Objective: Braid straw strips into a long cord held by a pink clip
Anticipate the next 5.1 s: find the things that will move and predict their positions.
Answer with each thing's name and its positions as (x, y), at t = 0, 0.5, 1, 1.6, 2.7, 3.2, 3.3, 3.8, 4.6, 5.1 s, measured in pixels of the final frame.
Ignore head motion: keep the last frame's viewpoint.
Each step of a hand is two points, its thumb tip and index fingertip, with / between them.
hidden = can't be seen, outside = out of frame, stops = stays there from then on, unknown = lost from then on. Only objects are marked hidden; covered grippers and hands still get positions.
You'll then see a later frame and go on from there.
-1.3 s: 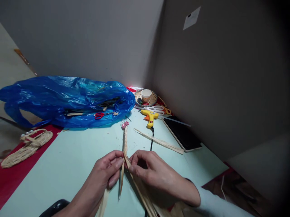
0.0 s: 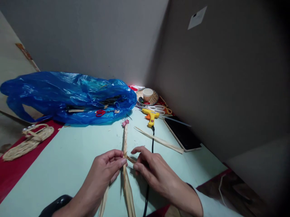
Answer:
braided straw cord with loose strands: (125, 154) (127, 154) (125, 155) (122, 155) (123, 158) (123, 159) (122, 158) (126, 158) (126, 156) (123, 161)
left hand: (130, 157)/(127, 157) (132, 160)/(129, 158) (131, 160)/(130, 158) (127, 158)/(129, 153) (118, 162)/(121, 166) (116, 193)/(129, 171) (113, 198)/(129, 173) (130, 159)/(127, 170) (130, 165)/(119, 178) (129, 163)/(124, 174)
right hand: (136, 164)/(132, 161) (131, 176)/(131, 180) (118, 186)/(117, 184) (121, 161)/(125, 171) (123, 162)/(124, 169) (123, 164)/(124, 170) (123, 164)/(124, 170) (127, 165)/(125, 168) (137, 180)/(130, 175) (122, 191)/(124, 175)

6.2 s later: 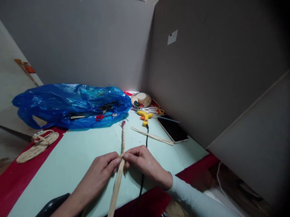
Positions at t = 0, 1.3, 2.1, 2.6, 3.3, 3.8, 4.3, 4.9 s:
left hand: (122, 156)/(122, 170) (120, 174)/(126, 172) (131, 154)/(129, 161) (131, 158)/(125, 168) (128, 160)/(130, 163) (127, 159)/(123, 156) (119, 161)/(120, 170) (120, 180)/(128, 165)
right hand: (124, 156)/(127, 169) (123, 158)/(132, 166) (128, 158)/(124, 169) (135, 167)/(129, 169) (130, 158)/(129, 157) (124, 160)/(131, 171) (125, 159)/(129, 171) (126, 160)/(134, 172)

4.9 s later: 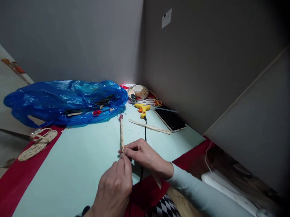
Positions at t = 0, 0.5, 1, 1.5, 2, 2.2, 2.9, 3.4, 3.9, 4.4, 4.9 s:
left hand: (119, 169)/(127, 155) (125, 152)/(124, 146) (126, 156)/(126, 152) (126, 149)/(125, 153) (126, 149)/(129, 157) (126, 152)/(128, 158) (125, 153)/(122, 150) (124, 155)/(124, 161) (123, 155)/(123, 161) (121, 155)/(123, 159) (127, 170)/(132, 164)
right hand: (123, 150)/(132, 161) (123, 150)/(125, 162) (123, 150)/(126, 162) (128, 153)/(130, 164) (131, 174)/(122, 164) (121, 177)/(120, 174) (125, 153)/(127, 164) (126, 153)/(125, 161) (128, 156)/(129, 162) (127, 155)/(127, 163) (127, 155)/(133, 164)

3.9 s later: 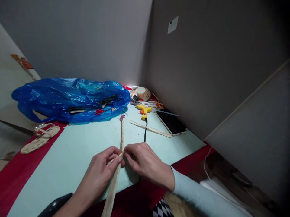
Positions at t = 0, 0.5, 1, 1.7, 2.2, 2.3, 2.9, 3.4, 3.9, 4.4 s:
left hand: (123, 155)/(123, 161) (121, 154)/(122, 159) (126, 169)/(132, 164) (130, 153)/(131, 149) (128, 153)/(123, 149) (128, 155)/(123, 154) (127, 153)/(122, 162) (124, 154)/(120, 161) (123, 156)/(122, 162) (114, 160)/(114, 170)
right hand: (127, 156)/(128, 162) (127, 155)/(126, 162) (127, 155)/(132, 164) (125, 154)/(120, 168) (126, 155)/(124, 157) (126, 155)/(125, 153) (133, 161)/(132, 165) (126, 169)/(125, 168) (121, 155)/(122, 165) (123, 155)/(122, 165)

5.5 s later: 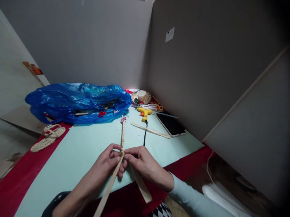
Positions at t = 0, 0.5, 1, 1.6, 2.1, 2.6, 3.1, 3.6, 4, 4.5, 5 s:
left hand: (125, 155)/(123, 150) (127, 151)/(126, 156) (125, 152)/(126, 159) (126, 156)/(124, 156) (119, 160)/(120, 168) (127, 170)/(129, 173) (127, 151)/(127, 154) (126, 155)/(123, 163) (126, 157)/(123, 159) (120, 159)/(120, 165) (125, 179)/(130, 167)
right hand: (125, 155)/(121, 169) (128, 156)/(126, 167) (123, 176)/(118, 175) (123, 151)/(125, 156) (126, 155)/(125, 162) (125, 157)/(124, 164) (127, 158)/(123, 166) (126, 174)/(123, 171) (123, 159)/(122, 157) (123, 157)/(124, 163) (123, 158)/(122, 164)

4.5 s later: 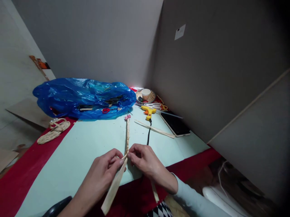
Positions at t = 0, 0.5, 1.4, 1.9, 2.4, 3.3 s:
left hand: (125, 156)/(124, 161) (129, 175)/(135, 164) (131, 153)/(128, 159) (132, 153)/(130, 160) (130, 157)/(127, 157) (131, 181)/(137, 167)
right hand: (128, 154)/(128, 159) (128, 154)/(127, 160) (132, 156)/(134, 163) (130, 176)/(123, 172) (126, 152)/(127, 160) (129, 156)/(127, 164)

